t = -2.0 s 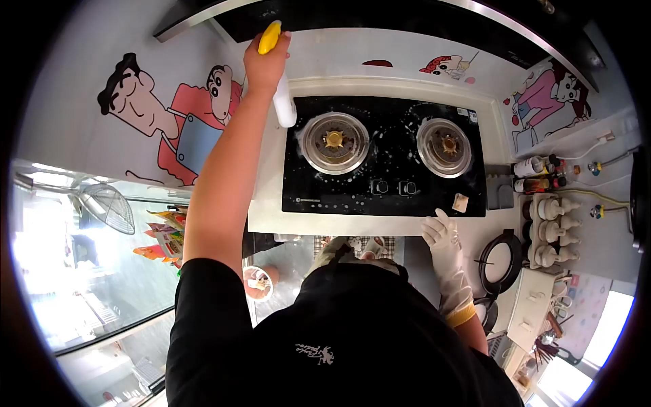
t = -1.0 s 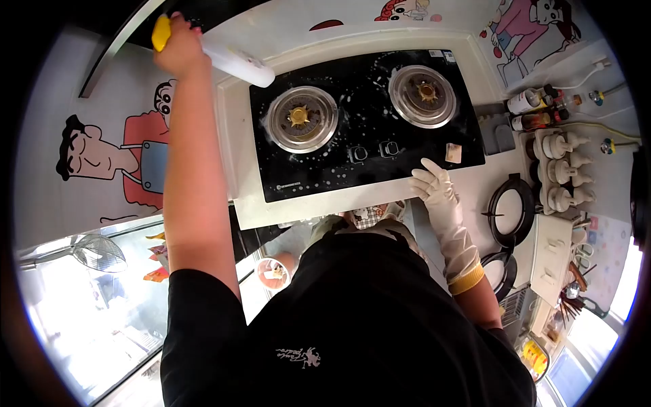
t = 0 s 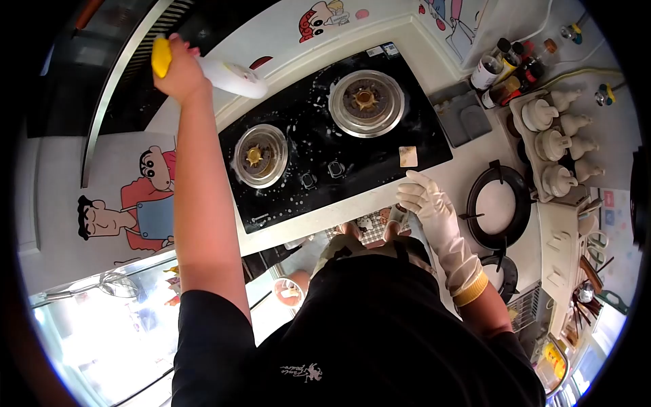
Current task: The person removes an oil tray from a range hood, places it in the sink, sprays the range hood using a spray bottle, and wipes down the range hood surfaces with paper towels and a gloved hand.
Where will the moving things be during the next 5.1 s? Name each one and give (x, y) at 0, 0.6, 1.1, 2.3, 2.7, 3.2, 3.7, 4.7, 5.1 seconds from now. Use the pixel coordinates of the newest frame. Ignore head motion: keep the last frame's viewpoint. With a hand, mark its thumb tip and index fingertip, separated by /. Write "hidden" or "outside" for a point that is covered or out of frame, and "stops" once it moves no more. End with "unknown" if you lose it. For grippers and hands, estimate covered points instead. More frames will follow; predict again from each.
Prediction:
white spray bottle with yellow nozzle: (218, 71) (308, 24) outside (249, 102) (350, 57) (301, 182) (360, 311) outside (530, 397)
left hand: (175, 34)/(176, 37) outside outside (215, 53)/(214, 56) outside (284, 136)/(279, 117) (381, 329)/(394, 305) outside outside
right hand: (437, 181)/(411, 172) (457, 184)/(430, 176) (469, 189)/(444, 180) (392, 176)/(371, 171) (442, 183)/(416, 175) (493, 220)/(470, 198) (481, 380)/(483, 361) outside outside

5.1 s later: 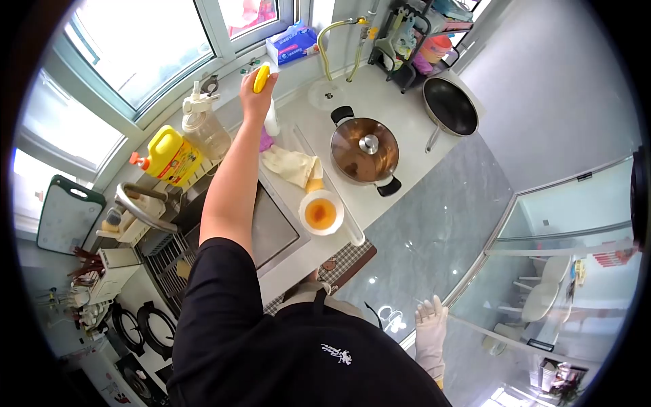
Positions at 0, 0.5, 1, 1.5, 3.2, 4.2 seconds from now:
left hand: (276, 72)/(264, 67) (267, 113)/(256, 109) (263, 347)/(260, 342) outside outside outside
right hand: (447, 306)/(435, 295) (445, 250)/(429, 243) (305, 263)/(287, 256) outside (136, 385)/(136, 382) unknown

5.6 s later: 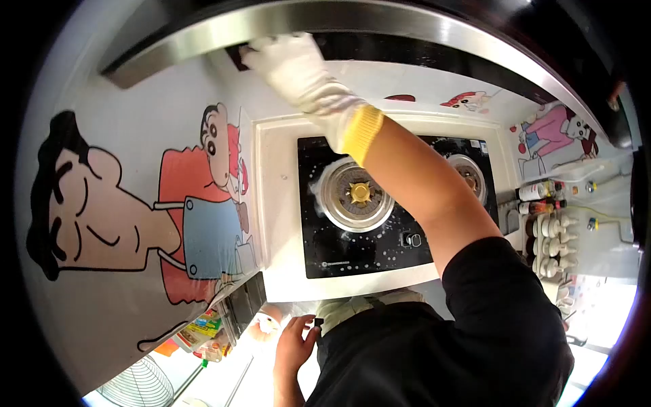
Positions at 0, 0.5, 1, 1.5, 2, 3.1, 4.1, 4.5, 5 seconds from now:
small folded beige wiping pad: (247, 51) hidden hidden hidden hidden hidden (561, 73) hidden hidden
left hand: (315, 326)/(312, 316) (331, 318)/(328, 306) (331, 317)/(328, 306) (310, 316)/(309, 306) (298, 313)/(298, 303) (328, 307)/(328, 298) (368, 296)/(367, 286) (362, 297)/(359, 285) (367, 292)/(364, 280)
right hand: (267, 55)/(263, 49) (328, 38)/(332, 29) (428, 24)/(430, 16) outside outside (529, 46)/(528, 50) (561, 78)/(559, 76) (557, 83)/(554, 80) (572, 92)/(568, 90)

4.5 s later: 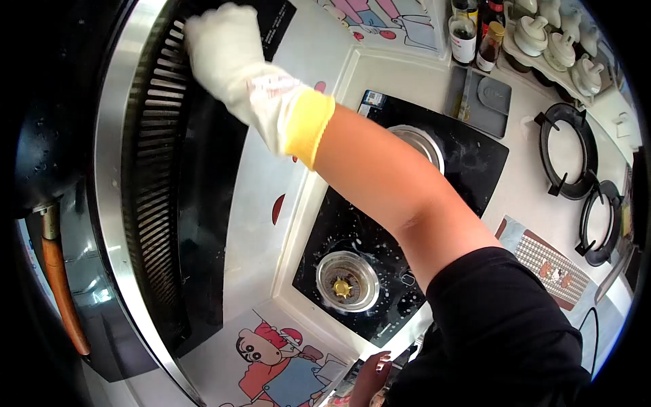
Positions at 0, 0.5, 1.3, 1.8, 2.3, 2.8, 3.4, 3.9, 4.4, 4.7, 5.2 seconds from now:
small folded beige wiping pad: hidden hidden hidden hidden hidden hidden hidden hidden hidden (175, 98) (219, 72)
left hand: (391, 361)/(388, 351) (388, 358)/(385, 348) (391, 357)/(389, 348) (395, 358)/(393, 347) (388, 369)/(385, 360) (376, 375)/(372, 367) stops
right hand: (200, 44)/(202, 46) (208, 0)/(211, 5) (201, 45)/(208, 50) (174, 158)/(182, 158) (160, 178)/(160, 161) (167, 281)/(162, 265) (175, 326)/(170, 314) (167, 202)/(168, 187) unknown

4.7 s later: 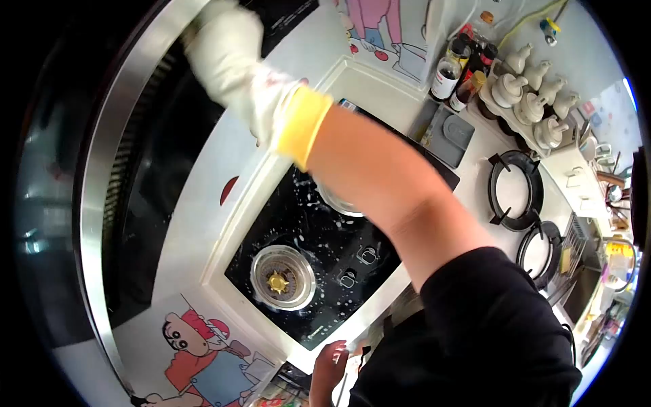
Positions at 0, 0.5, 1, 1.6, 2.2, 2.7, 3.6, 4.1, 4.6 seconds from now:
small folded beige wiping pad: (190, 37) (240, 31) (283, 31) (287, 8) (201, 79) (250, 53) (173, 174) (152, 239) (165, 219)
left hand: (346, 349)/(343, 340) (340, 338)/(337, 327) (345, 330)/(341, 319) (340, 333)/(336, 322) (352, 328)/(347, 318) (344, 351)/(338, 341) (320, 392)/(315, 384) (313, 398)/(309, 391) (306, 399)/(302, 392)
right hand: (203, 19)/(207, 20) outside (277, 17)/(279, 16) (282, 9)/(282, 5) (226, 68)/(214, 64) (259, 49)/(254, 46) (141, 240)/(136, 237) (149, 240)/(146, 239) (158, 221)/(158, 222)

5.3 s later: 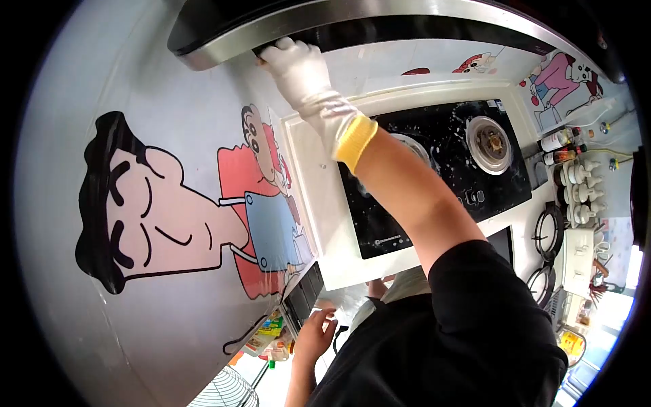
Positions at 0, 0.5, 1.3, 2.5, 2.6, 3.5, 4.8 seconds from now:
small folded beige wiping pad: (263, 61) (331, 27) (320, 63) (440, 45) (468, 46) (512, 53) hidden
left hand: (336, 320)/(333, 310) (340, 324)/(336, 314) (375, 301)/(373, 291) (456, 265)/(452, 256) (460, 263)/(456, 254) (468, 254)/(463, 245) (457, 262)/(454, 254)
right hand: (277, 56)/(273, 54) (323, 33)/(320, 27) (333, 48)/(329, 47) (447, 39)/(444, 37) (476, 43)/(474, 40) (519, 51)/(516, 47) (556, 30)/(555, 28)

